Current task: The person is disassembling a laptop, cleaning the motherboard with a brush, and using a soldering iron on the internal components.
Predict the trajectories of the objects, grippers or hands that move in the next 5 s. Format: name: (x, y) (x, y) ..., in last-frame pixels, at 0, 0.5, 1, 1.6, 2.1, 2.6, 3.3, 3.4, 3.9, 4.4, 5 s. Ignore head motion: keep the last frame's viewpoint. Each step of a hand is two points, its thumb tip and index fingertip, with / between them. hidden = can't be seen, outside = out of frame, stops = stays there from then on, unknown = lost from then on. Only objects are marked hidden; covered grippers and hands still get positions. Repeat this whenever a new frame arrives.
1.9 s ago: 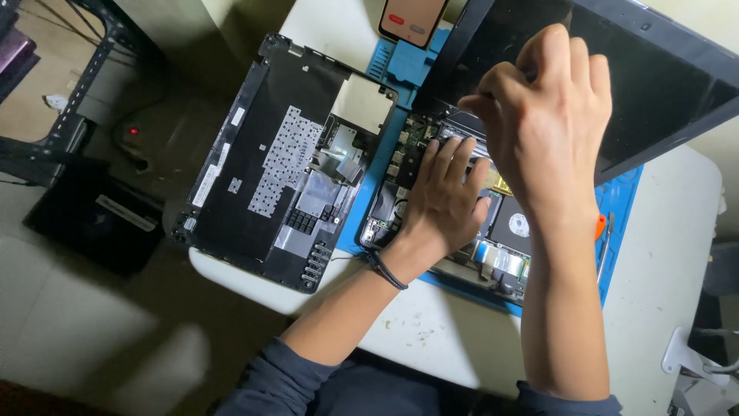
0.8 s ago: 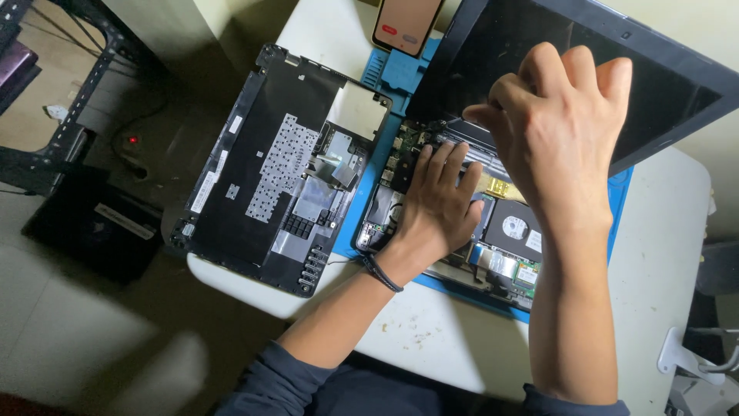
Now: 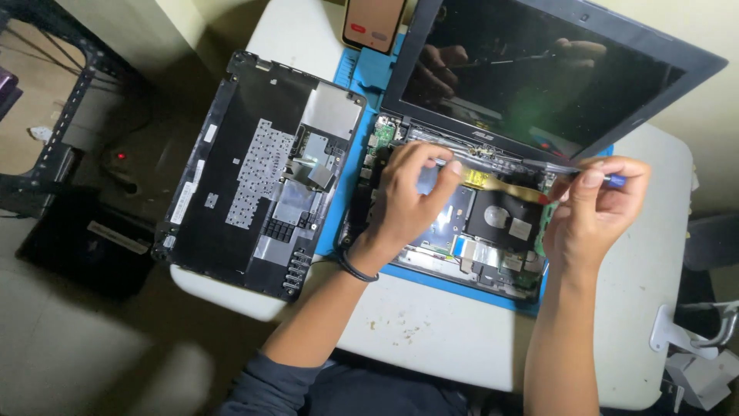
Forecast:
black precision screwdriver with blue cap: (543, 169) (544, 192) (546, 194) (534, 196) (553, 198) (567, 200) (570, 203) (571, 203) (577, 198) (466, 148) (442, 140)
left hand: (456, 168)/(453, 165) (480, 183)/(482, 168) (489, 189)/(490, 182) (489, 189)/(488, 187) (464, 164)/(460, 163) (475, 178)/(465, 177) (479, 182)/(463, 179) (479, 183)/(464, 179) (475, 193)/(468, 180) (474, 206)/(468, 170) (470, 201)/(461, 175)
right hand: (593, 170)/(600, 174) (590, 193)/(592, 193) (579, 195)/(583, 195) (585, 197)/(568, 195) (623, 205)/(604, 199) (635, 214)/(616, 207) (639, 217)/(621, 210) (640, 217)/(622, 210) (651, 208)/(630, 209) (496, 140)/(494, 142) (464, 130)/(460, 130)

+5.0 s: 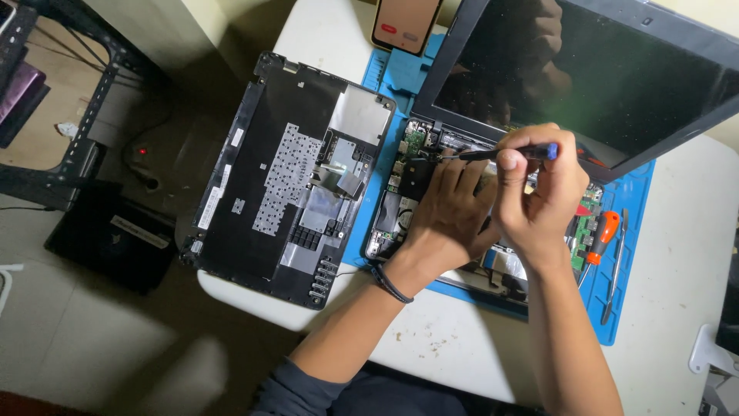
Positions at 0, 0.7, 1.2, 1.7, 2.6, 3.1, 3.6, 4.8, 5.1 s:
black precision screwdriver with blue cap: (487, 155) (472, 120) (469, 133) (454, 138) (466, 135) (454, 140) (455, 142) (450, 136) (458, 132)
left hand: (506, 213)/(497, 186) (498, 217)/(500, 168) (483, 214)/(495, 185) (476, 208)/(493, 182) (483, 214)/(494, 182) (478, 207)/(490, 196) (479, 208)/(489, 196) (483, 213)/(493, 193) (482, 213)/(495, 190)
right hand: (513, 145)/(507, 144) (457, 115)/(475, 89) (479, 102)/(496, 116) (457, 129)/(478, 127) (467, 122)/(482, 119) (459, 124)/(467, 127) (458, 129)/(481, 132) (452, 119)/(473, 122) (457, 140)/(470, 114)

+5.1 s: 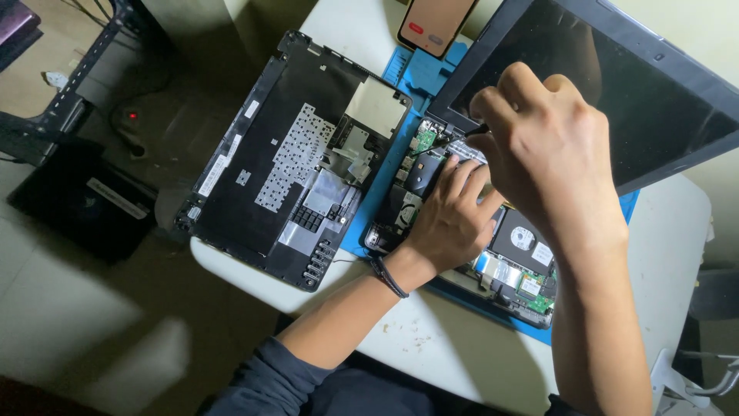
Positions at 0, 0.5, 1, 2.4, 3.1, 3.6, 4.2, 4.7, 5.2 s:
black precision screwdriver with blue cap: (476, 132) (469, 134) (466, 133) (459, 134) (535, 185) (547, 196) (545, 201) (598, 209) (614, 218)
left hand: (483, 215)/(500, 194) (483, 218)/(501, 195) (484, 214)/(499, 192) (486, 210)/(475, 217) (495, 178)/(484, 183) (509, 184)/(507, 178) (493, 173)/(493, 177) (502, 177)/(500, 174) (508, 183)/(506, 176)
right hand: (473, 141)/(491, 116) (467, 126)/(496, 127) (462, 127)/(504, 131) (457, 126)/(483, 131) (563, 188)/(554, 192) (559, 202)/(572, 201) (557, 210)/(572, 215) (648, 223)/(652, 228) (674, 230)/(664, 233)

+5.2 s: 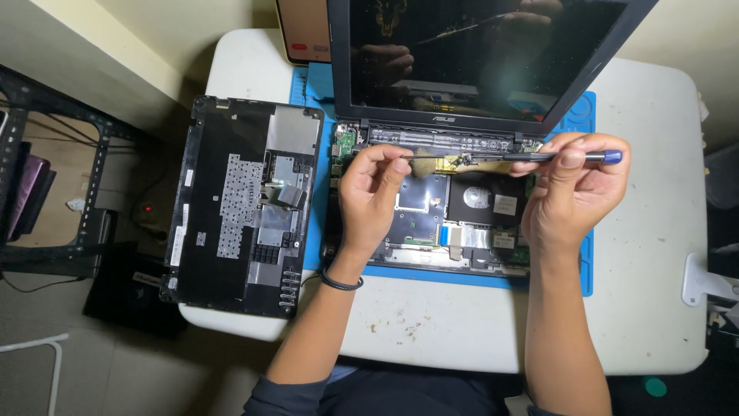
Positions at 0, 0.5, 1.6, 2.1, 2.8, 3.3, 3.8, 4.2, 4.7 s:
black precision screwdriver with blue cap: (514, 157) (511, 157) (386, 175) (360, 180) (338, 175) (315, 171) (318, 174) (326, 172) (326, 163)
left hand: (402, 162)/(405, 155) (401, 164)/(405, 157) (438, 192)/(429, 166) (436, 183)/(431, 164) (434, 180)/(429, 164) (419, 191)/(410, 185) (414, 191)/(409, 183) (404, 191)/(400, 192) (397, 189)/(395, 200)
right hand: (571, 147)/(576, 151) (575, 143)/(577, 149) (397, 162)/(414, 160) (371, 165)/(384, 162) (337, 169)/(347, 146) (318, 161)/(331, 151) (315, 163)/(336, 143) (324, 164)/(355, 156) (319, 164)/(325, 148)

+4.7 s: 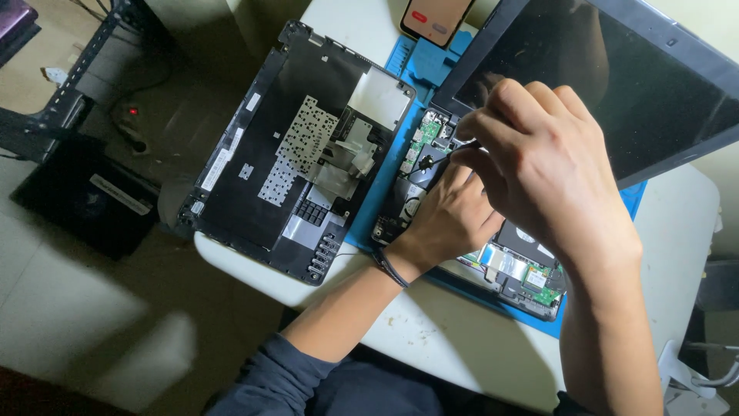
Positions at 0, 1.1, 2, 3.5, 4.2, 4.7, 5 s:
black precision screwdriver with blue cap: (462, 149) (455, 164) (467, 156) (455, 162) (512, 175) (553, 184) (577, 189)
left hand: (498, 198)/(487, 207) (500, 202)/(487, 206) (503, 202)/(492, 205) (480, 202)/(484, 199) (486, 198)/(487, 201) (493, 192)/(503, 190) (501, 187)/(506, 174)
right hand: (452, 147)/(470, 133) (459, 143)/(503, 163) (472, 147)/(489, 149) (448, 149)/(498, 164) (494, 134)/(478, 153) (490, 135)/(493, 166) (607, 177)/(601, 177)

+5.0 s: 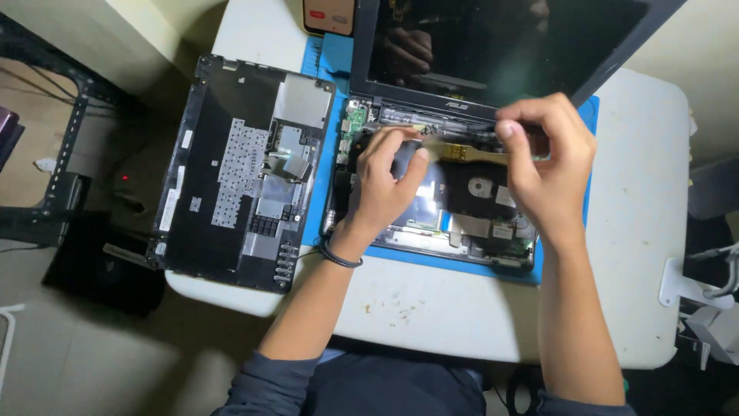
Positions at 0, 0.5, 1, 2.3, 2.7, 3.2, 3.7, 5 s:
black precision screwdriver with blue cap: (479, 134) (458, 155) (478, 157) (514, 163) (532, 165) (535, 167) (543, 184) (492, 206)
left hand: (424, 152)/(425, 140) (432, 147)/(432, 137) (453, 169)/(448, 145) (442, 154)/(436, 157) (432, 143)/(427, 148) (435, 148)/(430, 151) (412, 149)/(422, 147) (408, 194)/(417, 187)
right hand: (501, 114)/(497, 115) (487, 166)/(494, 161) (531, 161)/(527, 155) (548, 165)/(550, 166) (596, 169)/(584, 169) (597, 168)/(588, 169) (594, 178)/(591, 182) (516, 210)/(516, 212)

